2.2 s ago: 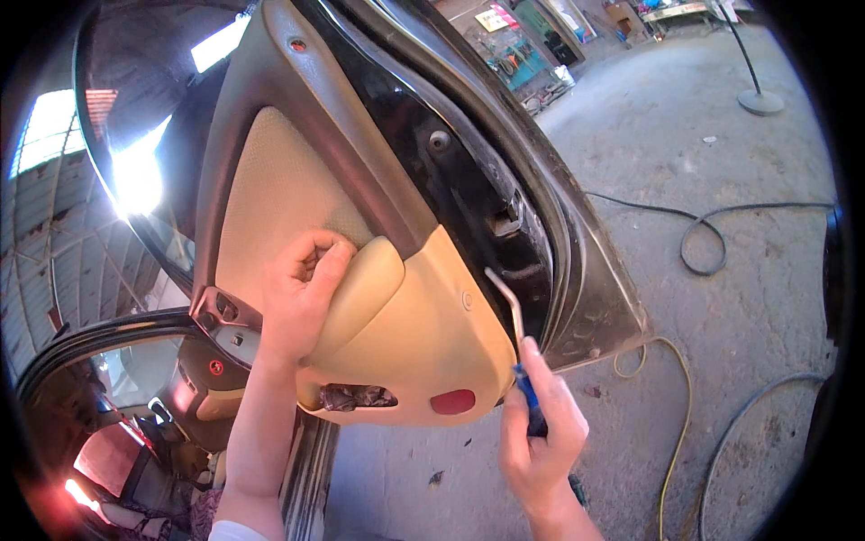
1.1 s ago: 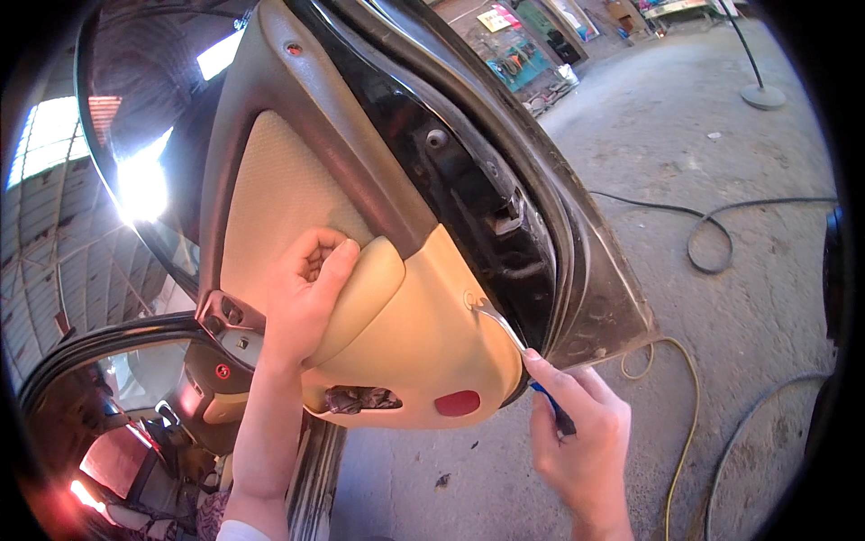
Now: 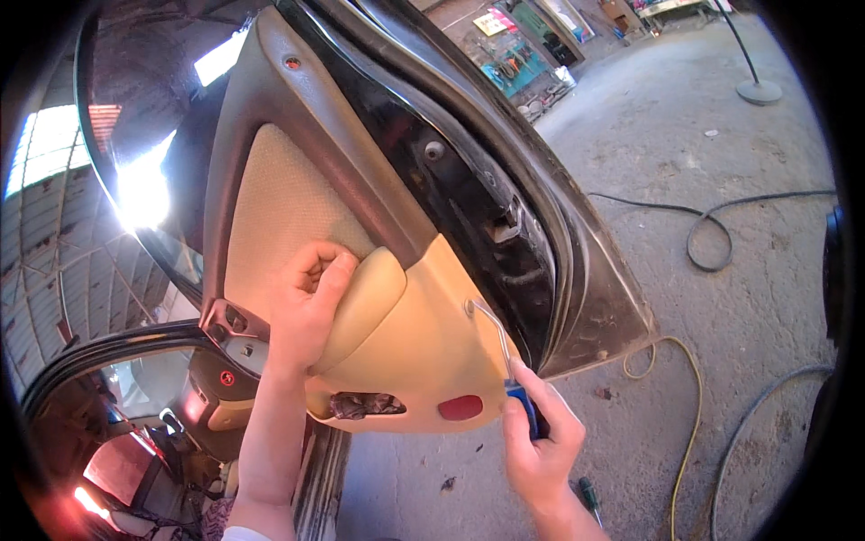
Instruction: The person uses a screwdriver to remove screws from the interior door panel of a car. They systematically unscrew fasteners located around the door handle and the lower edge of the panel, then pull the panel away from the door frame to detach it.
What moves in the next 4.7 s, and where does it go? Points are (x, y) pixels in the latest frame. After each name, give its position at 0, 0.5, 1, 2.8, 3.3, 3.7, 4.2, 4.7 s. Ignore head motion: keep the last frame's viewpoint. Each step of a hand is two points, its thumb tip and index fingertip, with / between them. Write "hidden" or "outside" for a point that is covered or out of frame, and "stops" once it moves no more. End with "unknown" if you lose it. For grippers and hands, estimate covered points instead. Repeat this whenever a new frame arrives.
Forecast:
blue-handled trim pry tool: (512, 376) (539, 372) (534, 389) hidden (550, 540) stops
green-handled screwdriver: (592, 503) (592, 503) (592, 503) (592, 503) (628, 461) (648, 445) (640, 447) (583, 475)
left hand: (344, 259)/(350, 263) (355, 261)/(361, 266) (368, 259)/(372, 265) unknown
right hand: (513, 402)/(518, 362) (555, 404)/(548, 363) (534, 417)/(541, 378) outside/(552, 538) (608, 508)/(608, 484) (611, 514)/(609, 486) (611, 514)/(609, 486) (619, 510)/(615, 488)

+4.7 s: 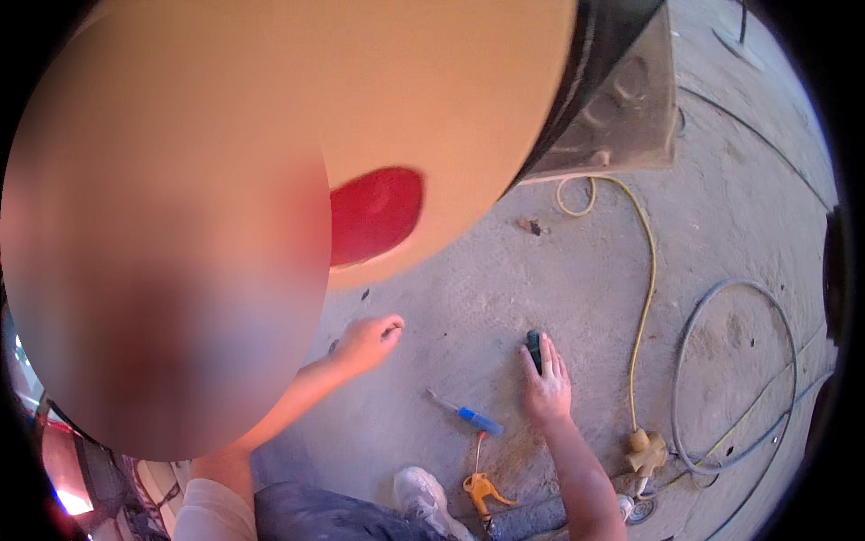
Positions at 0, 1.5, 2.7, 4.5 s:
green-handled screwdriver: (535, 354) (572, 335) (502, 336) (708, 52)
left hand: (398, 333)/(400, 325) (466, 189)/(458, 169) (363, 348)/(355, 347) (115, 338)/(104, 324)
right hand: (535, 378)/(527, 349) (545, 394)/(544, 364) (524, 367)/(520, 336) (732, 58)/(746, 66)

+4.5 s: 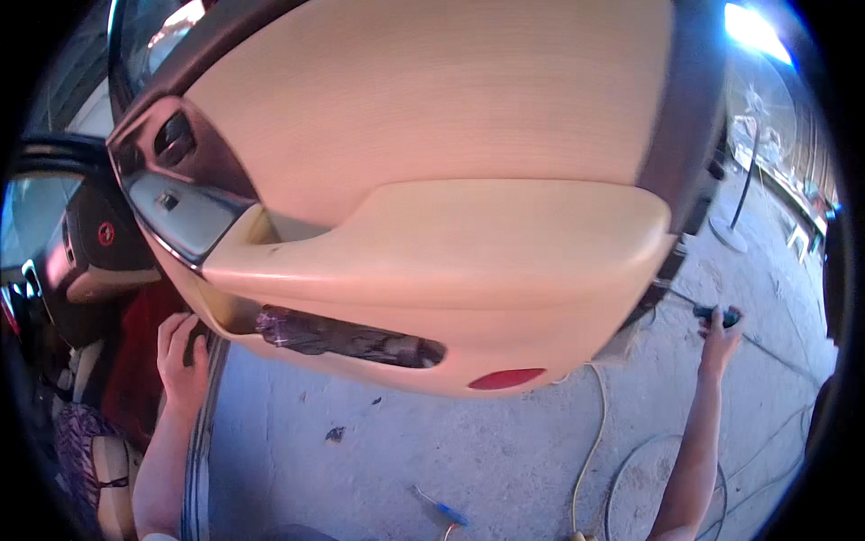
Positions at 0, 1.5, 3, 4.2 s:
left hand: (193, 344)/(190, 325) (540, 151)/(526, 112) (537, 142)/(536, 108) outside
right hand: (716, 312)/(724, 313) (743, 305)/(735, 305) (750, 339)/(736, 330) (763, 333)/(742, 332)

